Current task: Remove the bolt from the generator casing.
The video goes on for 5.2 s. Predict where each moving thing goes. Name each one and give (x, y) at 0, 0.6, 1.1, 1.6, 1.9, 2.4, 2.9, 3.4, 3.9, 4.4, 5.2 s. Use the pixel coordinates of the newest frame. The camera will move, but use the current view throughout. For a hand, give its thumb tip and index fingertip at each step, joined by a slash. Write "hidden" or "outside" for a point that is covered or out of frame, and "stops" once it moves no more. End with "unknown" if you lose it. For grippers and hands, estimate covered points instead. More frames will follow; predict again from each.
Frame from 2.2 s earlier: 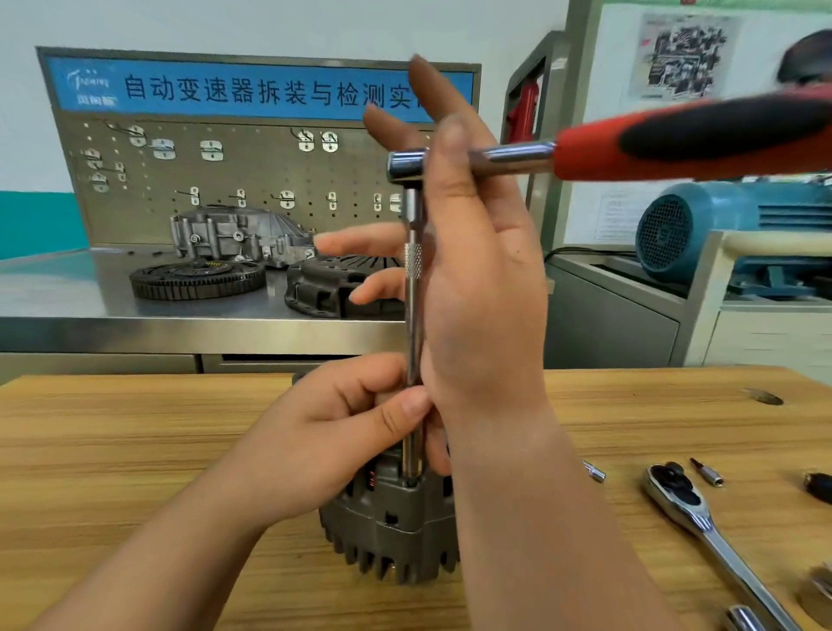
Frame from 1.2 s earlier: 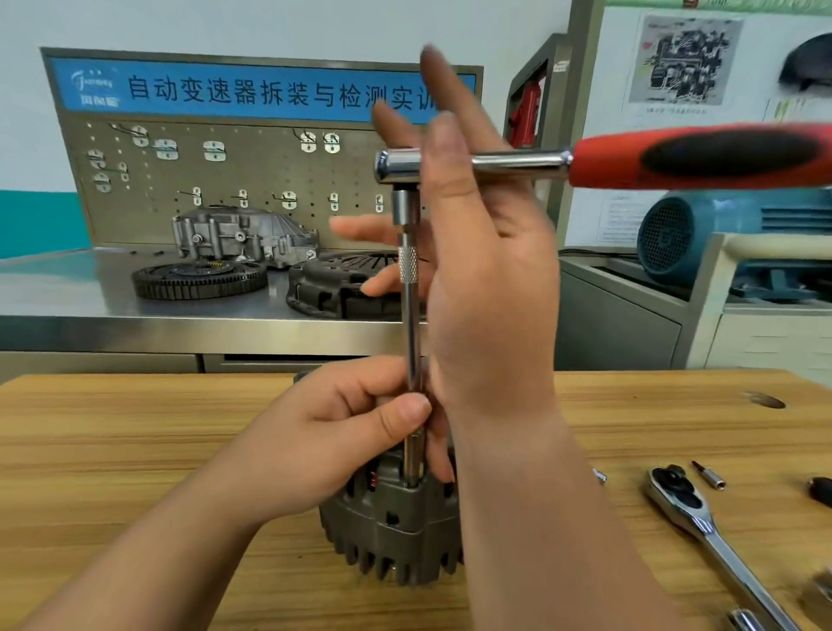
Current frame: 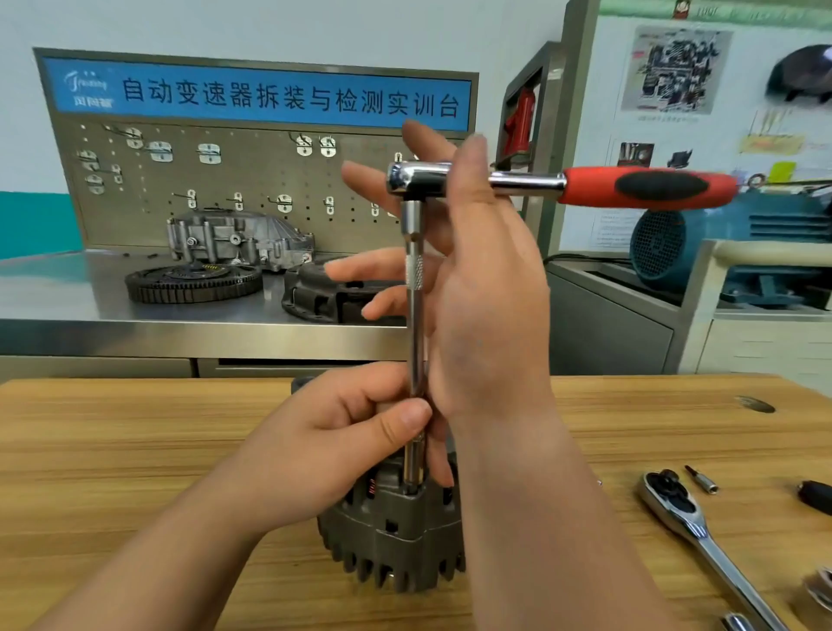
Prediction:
red-handled ratchet wrench with extension and socket: (514, 182) (518, 189) (525, 183) (482, 167) (500, 197) (524, 187) (501, 170) (511, 167) (507, 189) (500, 195) (511, 185)
right hand: (464, 143)/(397, 121) (468, 154)/(405, 137) (461, 153)/(403, 133) (384, 160)/(363, 111) (481, 157)/(407, 160) (466, 145)/(410, 94) (403, 148)/(376, 87) (406, 151)/(375, 101) (469, 150)/(398, 123) (499, 156)/(377, 153) (476, 147)/(406, 106)

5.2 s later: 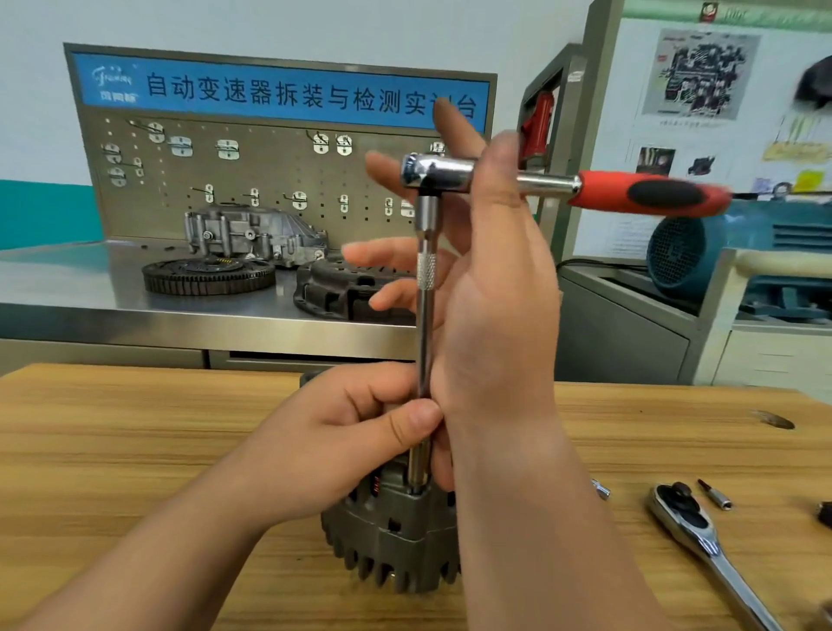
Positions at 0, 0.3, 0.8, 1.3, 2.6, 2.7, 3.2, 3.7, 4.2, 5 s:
red-handled ratchet wrench with extension and socket: (528, 183) (526, 169) (518, 163) (526, 175) (530, 176) (533, 170) (533, 193) (535, 190) (521, 193) (524, 186)
left hand: (449, 394)/(467, 414) (447, 392)/(469, 405) (457, 398)/(473, 408) (451, 405)/(459, 424) (439, 415)/(453, 443) (440, 412)/(457, 435) (456, 408)/(456, 442) (460, 434)/(454, 439) (456, 423)/(461, 424) (457, 412)/(448, 427)
right hand: (494, 144)/(423, 102) (453, 140)/(416, 81) (429, 144)/(412, 77) (471, 147)/(425, 111) (477, 143)/(414, 102) (442, 143)/(420, 79) (508, 153)/(430, 125) (509, 146)/(407, 121) (494, 157)/(400, 149) (505, 143)/(395, 127)

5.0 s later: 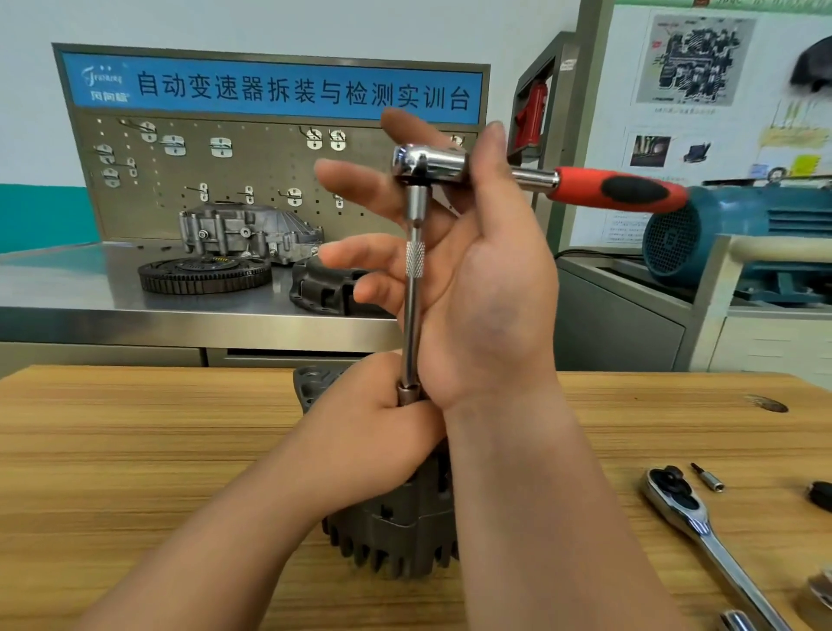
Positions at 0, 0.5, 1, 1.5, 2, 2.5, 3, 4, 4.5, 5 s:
red-handled ratchet wrench with extension and socket: (504, 174) (523, 171) (505, 152) (525, 162) (502, 175) (531, 166) (525, 160) (506, 163) (501, 174) (537, 163)
left hand: (446, 399)/(438, 415) (457, 402)/(447, 436) (452, 400)/(452, 433) (443, 401)/(461, 428) (459, 407)/(458, 439) (453, 407)/(440, 434) (439, 405)/(425, 447) (446, 397)/(447, 418) (444, 416)/(419, 445) (453, 407)/(449, 437)
right hand: (484, 132)/(375, 118) (491, 134)/(394, 109) (409, 140)/(392, 79) (448, 132)/(408, 82) (498, 150)/(393, 119) (465, 133)/(405, 87) (392, 139)/(395, 67) (442, 127)/(383, 118) (475, 139)/(424, 140) (464, 131)/(415, 143)

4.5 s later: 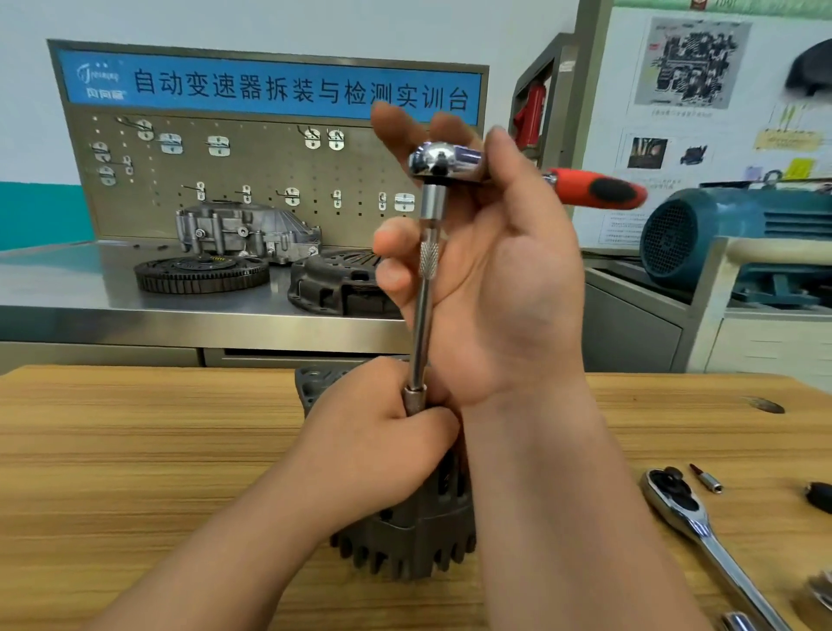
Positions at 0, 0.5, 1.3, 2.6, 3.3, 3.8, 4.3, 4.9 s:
red-handled ratchet wrench with extension and socket: (507, 173) (544, 162) (543, 177) (531, 170) (540, 174) (506, 146) (525, 161) (517, 180)
left hand: (447, 417)/(422, 446) (456, 408)/(452, 438) (451, 419)/(469, 464) (447, 400)/(420, 442) (445, 418)/(415, 452) (456, 405)/(415, 448) (439, 413)/(416, 435) (439, 415)/(418, 461)
right hand: (481, 137)/(430, 137) (471, 129)/(421, 141) (495, 137)/(437, 117) (498, 141)/(422, 94) (505, 150)/(442, 100) (425, 140)/(433, 62) (463, 139)/(421, 87) (503, 146)/(419, 116)

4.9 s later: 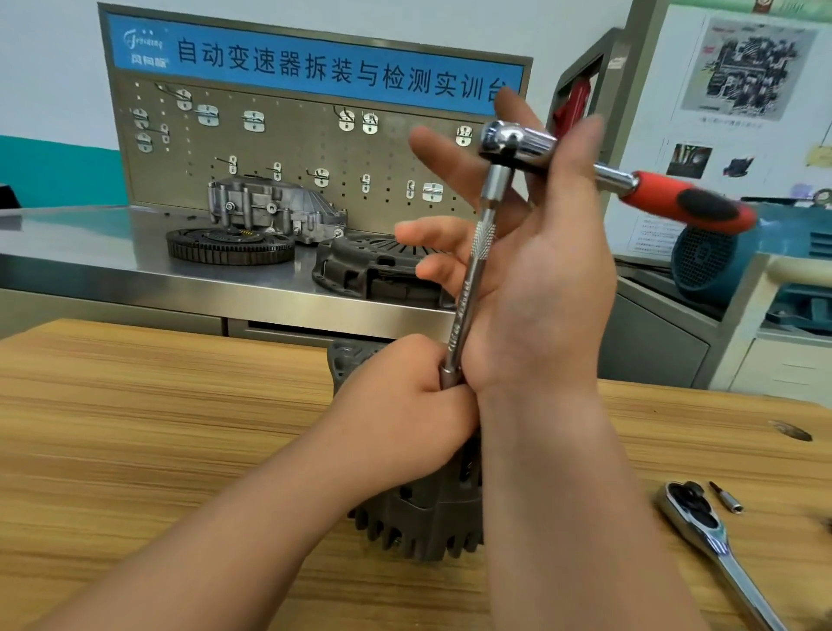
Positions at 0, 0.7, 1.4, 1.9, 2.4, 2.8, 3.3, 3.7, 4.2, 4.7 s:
red-handled ratchet wrench with extension and socket: (585, 168) (587, 157) (589, 143) (583, 171) (597, 159) (592, 139) (576, 168) (581, 140) (586, 144) (560, 159)
left hand: (473, 402)/(450, 445) (477, 394)/(460, 434) (466, 388)/(449, 422) (480, 396)/(456, 431) (486, 393)/(444, 430) (477, 377)/(448, 420) (485, 380)/(449, 430) (478, 389)/(449, 440) (471, 379)/(449, 419) (491, 372)/(453, 406)
right hand: (575, 131)/(486, 96) (548, 114)/(479, 64) (510, 105)/(479, 45) (577, 133)/(467, 105) (560, 118)/(486, 68) (520, 97)/(468, 45) (570, 127)/(455, 96) (491, 105)/(464, 34) (504, 96)/(459, 39) (557, 124)/(438, 98)

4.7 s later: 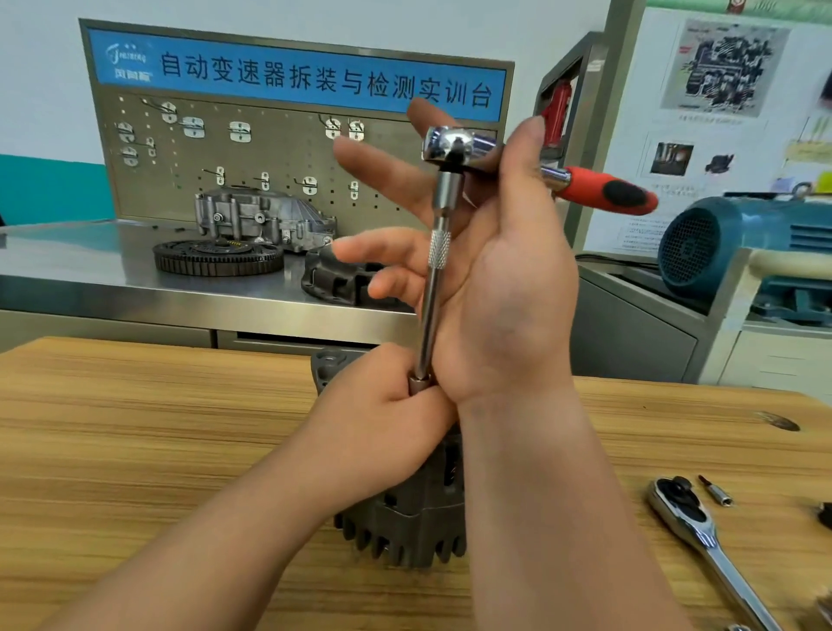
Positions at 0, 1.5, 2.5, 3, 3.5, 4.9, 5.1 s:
red-handled ratchet wrench with extension and socket: (525, 165) (537, 162) (513, 138) (546, 150) (529, 169) (541, 161) (565, 165)
left hand: (469, 377)/(434, 412) (453, 383)/(430, 422) (464, 388)/(439, 410) (454, 398)/(432, 432) (447, 409)/(427, 442) (487, 389)/(460, 385) (461, 380)/(478, 440)
right hand: (519, 132)/(404, 109) (506, 118)/(421, 95) (421, 128)/(397, 71) (483, 123)/(420, 84) (537, 138)/(411, 111) (511, 113)/(400, 86) (484, 120)/(450, 68)

